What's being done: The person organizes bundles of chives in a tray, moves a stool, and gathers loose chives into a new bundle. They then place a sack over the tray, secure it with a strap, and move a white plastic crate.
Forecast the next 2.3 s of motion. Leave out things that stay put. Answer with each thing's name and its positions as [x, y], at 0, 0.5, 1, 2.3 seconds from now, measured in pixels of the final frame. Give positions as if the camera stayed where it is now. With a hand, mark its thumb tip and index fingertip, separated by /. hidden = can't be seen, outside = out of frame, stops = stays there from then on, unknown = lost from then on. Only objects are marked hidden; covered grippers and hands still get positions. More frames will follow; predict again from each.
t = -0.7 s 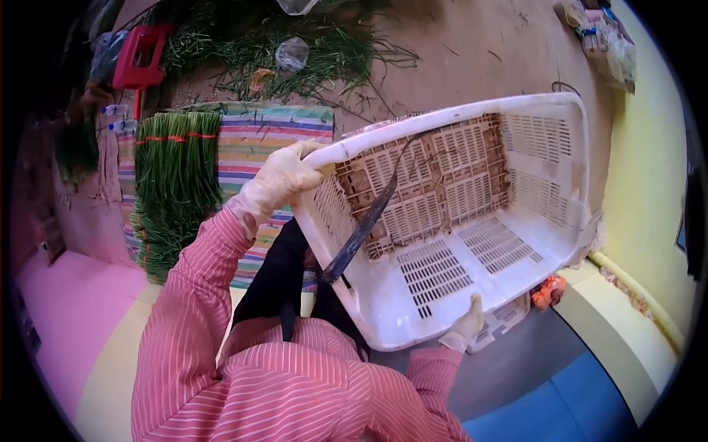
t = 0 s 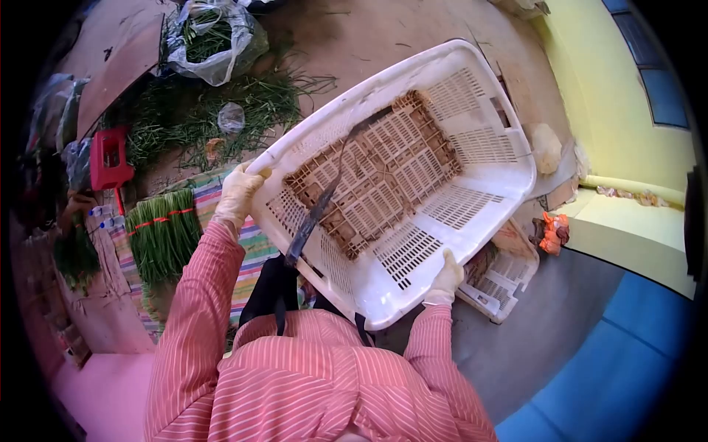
large white plastic crate with black strap: [389, 188] [377, 176] [377, 163] [409, 165]
left hand: [265, 176]/[263, 163] [265, 195]/[263, 182] [271, 183]/[273, 163] [369, 101]/[362, 104]
right hand: [449, 248]/[447, 248] [448, 246]/[447, 252] [448, 255]/[440, 266] [395, 343]/[402, 330]

